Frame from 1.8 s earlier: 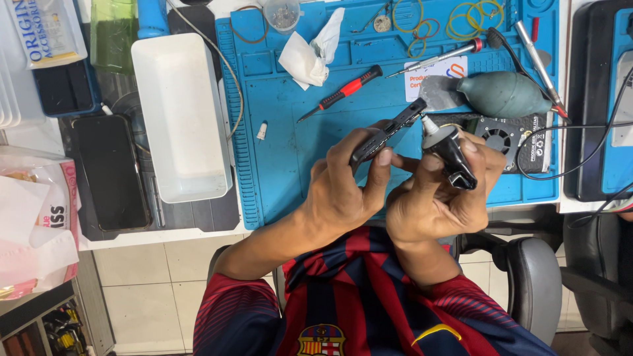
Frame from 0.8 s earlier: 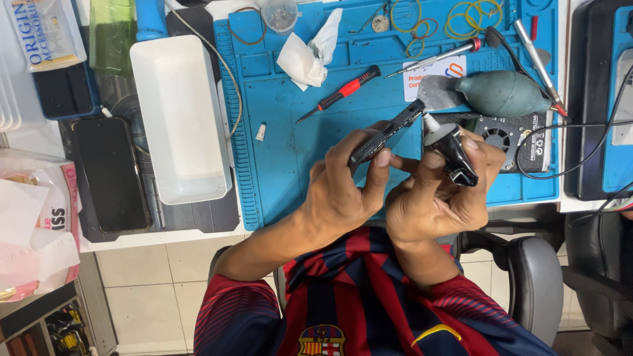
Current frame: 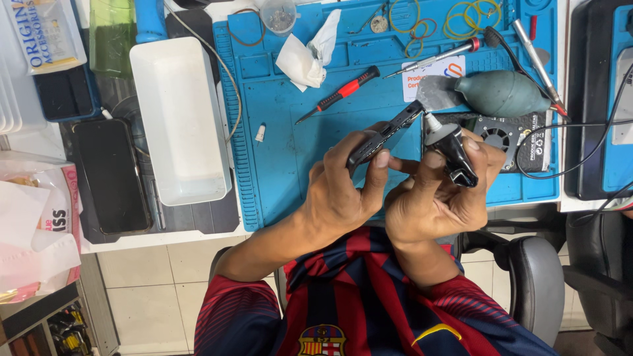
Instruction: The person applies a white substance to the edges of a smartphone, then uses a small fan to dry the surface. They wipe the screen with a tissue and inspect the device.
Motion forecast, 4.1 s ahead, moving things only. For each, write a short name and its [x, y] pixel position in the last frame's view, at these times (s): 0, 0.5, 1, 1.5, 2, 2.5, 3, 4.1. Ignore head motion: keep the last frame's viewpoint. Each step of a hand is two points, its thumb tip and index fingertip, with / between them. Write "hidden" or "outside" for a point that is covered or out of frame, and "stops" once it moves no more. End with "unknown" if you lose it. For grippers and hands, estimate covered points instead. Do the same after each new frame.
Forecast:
black smartphone with smudged screen: [385, 133] [383, 135] [372, 158] [407, 118] [394, 123] [394, 139] stops
black glue tube with white nozzle: [451, 152] [450, 151] [416, 182] [427, 160] [439, 186] [389, 205] [376, 205] [375, 212]
left hand: [387, 153]/[363, 136] [385, 155]/[362, 135] [362, 119]/[363, 85] [354, 113]/[397, 90] [352, 129]/[409, 108] [363, 125]/[414, 136] [367, 121]/[406, 146] [371, 122]/[417, 129]
right hand: [431, 153]/[460, 141] [433, 155]/[460, 137] [400, 187]/[426, 163] [405, 166]/[427, 143] [424, 206]/[442, 155] [375, 213]/[389, 184] [369, 213]/[378, 181] [375, 231]/[375, 194]

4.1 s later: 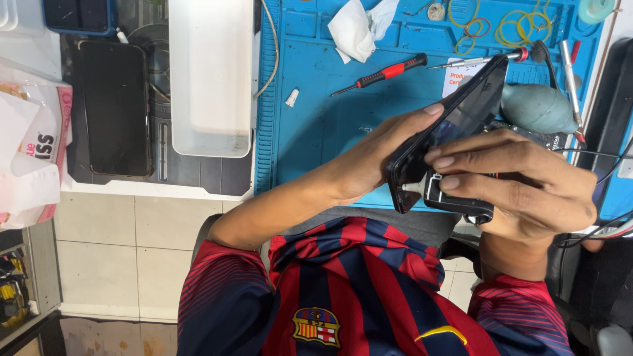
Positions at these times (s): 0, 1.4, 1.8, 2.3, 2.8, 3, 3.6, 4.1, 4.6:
black glue tube with white nozzle: [449, 196] [454, 195] [458, 198] [457, 199] [448, 206] [449, 205] [447, 209] [451, 203] [454, 198]
left hand: [432, 108]/[467, 127] [442, 115]/[476, 113] [441, 121]/[473, 102] [440, 124]/[470, 103] [440, 125]/[466, 97] [437, 129]/[467, 93] [439, 131]/[467, 99] [438, 132]/[464, 100] [434, 134]/[467, 98]
right hand: [448, 215]/[449, 178] [476, 213]/[471, 184] [480, 210]/[443, 176] [461, 190]/[468, 167] [453, 205]/[456, 185] [445, 213]/[456, 190] [441, 200]/[451, 188] [448, 193]/[459, 186] [451, 189]/[463, 183]

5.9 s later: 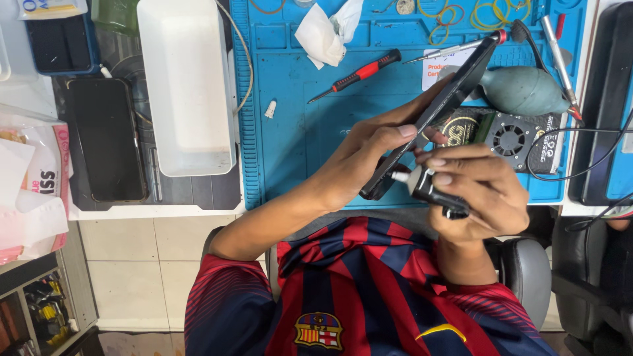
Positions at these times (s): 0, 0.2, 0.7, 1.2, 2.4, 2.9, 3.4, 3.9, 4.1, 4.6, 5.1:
black smartphone with smudged screen: [429, 118] [431, 119] [431, 120] [431, 121] [434, 128] [435, 128] [435, 131] [436, 134] [437, 136] [435, 139] [435, 140]
black glue tube with white nozzle: [433, 191] [433, 195] [435, 192] [439, 189] [456, 179] [463, 177] [463, 179] [463, 183] [463, 185] stops
left hand: [408, 133]/[438, 92] [409, 133]/[439, 91] [409, 132]/[440, 92] [408, 134]/[441, 95] [409, 135]/[449, 94] [407, 136]/[446, 97] [409, 140]/[448, 100] [414, 142]/[453, 101] [414, 144]/[453, 104] [409, 147]/[451, 109] [409, 149]/[451, 111]
right hand: [432, 174]/[442, 172] [426, 177]/[439, 176] [423, 173]/[439, 170] [433, 174]/[448, 169] [453, 166]/[464, 162] [453, 165]/[468, 161] [448, 174]/[465, 162] [459, 168]/[472, 163] [460, 170]/[475, 168] [467, 160]/[479, 163] [470, 163]/[477, 168]

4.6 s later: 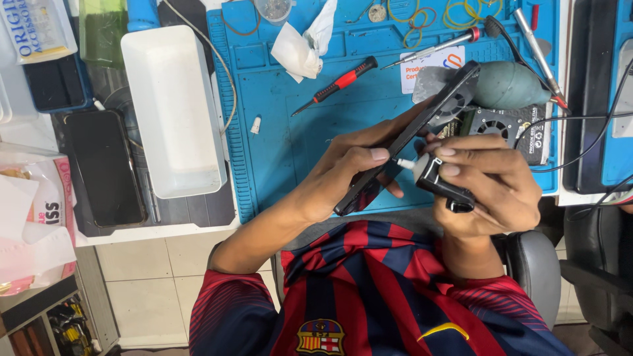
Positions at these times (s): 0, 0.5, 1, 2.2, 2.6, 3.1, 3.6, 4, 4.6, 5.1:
black smartphone with smudged screen: [408, 138] [407, 140] [409, 142] [410, 145] [411, 147] [411, 150] [412, 152] stops
black glue tube with white nozzle: [441, 181] [443, 181] [452, 176] [459, 174] [457, 180] [463, 178] [473, 174] [481, 170] [492, 164] [500, 162]
left hand: [380, 149]/[422, 107] [379, 152]/[422, 109] [378, 152]/[422, 117] [380, 158]/[426, 113] [380, 160]/[427, 118] [381, 163]/[429, 116] [382, 165]/[431, 118] [382, 164]/[431, 119] [382, 166]/[431, 122] [382, 166]/[431, 125]
right hand: [439, 156]/[451, 158] [442, 159]/[450, 163] [450, 155]/[460, 158] [451, 169]/[471, 160] [456, 153]/[469, 159] [471, 148]/[480, 153] [471, 161]/[487, 157] [479, 163]/[497, 153] [478, 156]/[500, 150] [486, 161]/[510, 147]

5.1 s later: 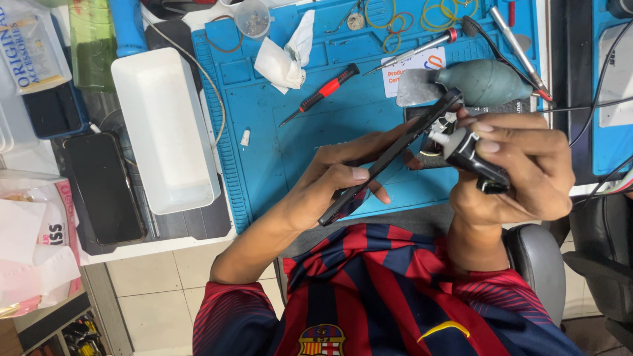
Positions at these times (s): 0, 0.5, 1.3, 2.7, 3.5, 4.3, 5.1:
black smartphone with smudged screen: [391, 156] [391, 158] [391, 159] [390, 163] [392, 163] [394, 164] [259, 121]
black glue tube with white nozzle: [474, 157] [473, 160] [484, 154] [494, 151] [506, 148] [515, 144] [423, 142]
left hand: [358, 170]/[407, 126] [360, 174]/[408, 128] [359, 174]/[410, 127] [361, 175]/[412, 128] [362, 180]/[415, 128] [365, 177]/[416, 129] [192, 142]/[271, 73]
right hand: [459, 157]/[482, 142] [468, 152]/[485, 144] [472, 148]/[501, 135] [482, 134]/[506, 131] [491, 132]/[518, 128] [489, 125]/[527, 122] [404, 146]/[427, 115]

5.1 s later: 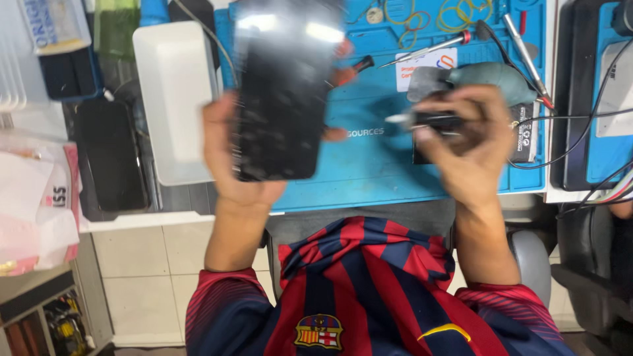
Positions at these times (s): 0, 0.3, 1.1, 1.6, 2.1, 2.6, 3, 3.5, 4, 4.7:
black smartphone with smudged screen: [285, 84] [187, 116] [184, 125] [238, 108] [236, 110] [237, 109] [235, 108] [237, 106] [238, 105] [238, 100]
black glue tube with white nozzle: [435, 122] [344, 130] [331, 141] [331, 141] [331, 141] [331, 141] [331, 141] [331, 141] [331, 141] hidden
small white glue cap: hidden hidden [277, 133] [292, 124] [295, 133] [294, 134] [290, 139] [293, 137] [294, 136] hidden
left hand: [221, 93]/[299, 41] [117, 129]/[186, 73] [121, 127]/[152, 100] [179, 98]/[225, 92] [174, 102]/[221, 92] [174, 96]/[217, 92] [175, 98]/[215, 90] [178, 97]/[215, 84] [181, 93]/[216, 80] [186, 88]/[218, 76]
right hand: [416, 127]/[439, 100] [345, 133]/[333, 111] [309, 125]/[296, 118] [320, 118]/[303, 105] [318, 128]/[309, 116] [318, 128]/[307, 117] [318, 131]/[307, 126] [317, 130]/[308, 122] [320, 127]/[307, 124] [352, 112]/[345, 108]

